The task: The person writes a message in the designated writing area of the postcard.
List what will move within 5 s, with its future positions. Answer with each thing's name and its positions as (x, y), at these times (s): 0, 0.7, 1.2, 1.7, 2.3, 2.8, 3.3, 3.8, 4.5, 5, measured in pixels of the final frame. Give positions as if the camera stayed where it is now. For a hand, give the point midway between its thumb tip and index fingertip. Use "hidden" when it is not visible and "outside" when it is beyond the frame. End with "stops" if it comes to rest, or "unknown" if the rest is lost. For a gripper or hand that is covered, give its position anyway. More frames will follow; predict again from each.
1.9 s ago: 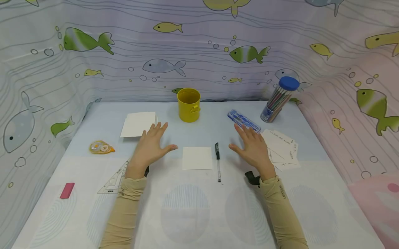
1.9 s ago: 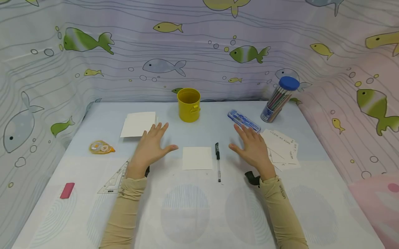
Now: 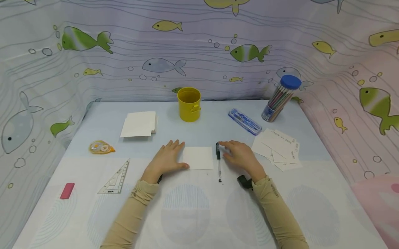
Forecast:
clear gel pen with black grip: (219, 163) (219, 163) (219, 164) (218, 164) (225, 158) (222, 153) (218, 154) (214, 154) stops
pen cap with black clip: (218, 147) (218, 147) (217, 147) (219, 147) (215, 145) (209, 146) (203, 150) (198, 151) stops
right hand: (217, 149) (215, 152) (215, 155) (211, 157) (215, 151) (213, 151) (209, 153) (205, 155) stops

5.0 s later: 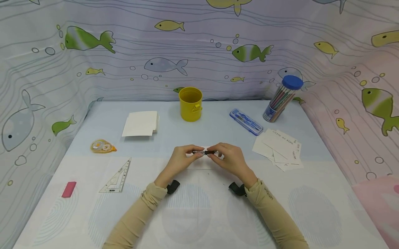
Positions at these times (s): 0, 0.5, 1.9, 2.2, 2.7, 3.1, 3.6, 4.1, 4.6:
clear gel pen with black grip: (214, 153) (216, 152) (244, 136) (240, 138) (239, 140) (235, 143) (234, 143) (232, 146) (230, 149)
pen cap with black clip: (198, 152) (197, 151) (168, 132) (170, 133) (169, 134) (169, 137) (170, 140) (168, 146) (167, 151)
left hand: (200, 153) (199, 152) (161, 131) (164, 133) (165, 135) (165, 138) (166, 141) (164, 148) (162, 151)
right hand: (205, 154) (206, 153) (237, 136) (231, 138) (228, 139) (225, 141) (223, 142) (221, 144) (219, 145)

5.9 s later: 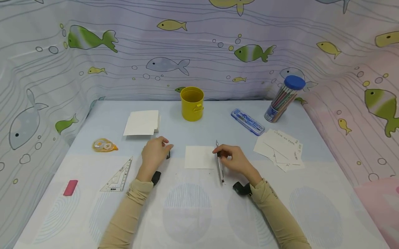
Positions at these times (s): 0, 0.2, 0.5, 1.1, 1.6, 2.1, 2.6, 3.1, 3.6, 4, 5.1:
clear gel pen with black grip: (220, 162) (215, 162) (212, 163) (210, 160) (219, 157) (219, 150) (217, 139) (212, 140) (208, 139) (205, 140) (202, 140)
left hand: (167, 145) (178, 149) (184, 156) (186, 158) unknown
right hand: (214, 156) (212, 157) (210, 157) (207, 156) (205, 156) (201, 144) (197, 135) (192, 137) (189, 141) stops

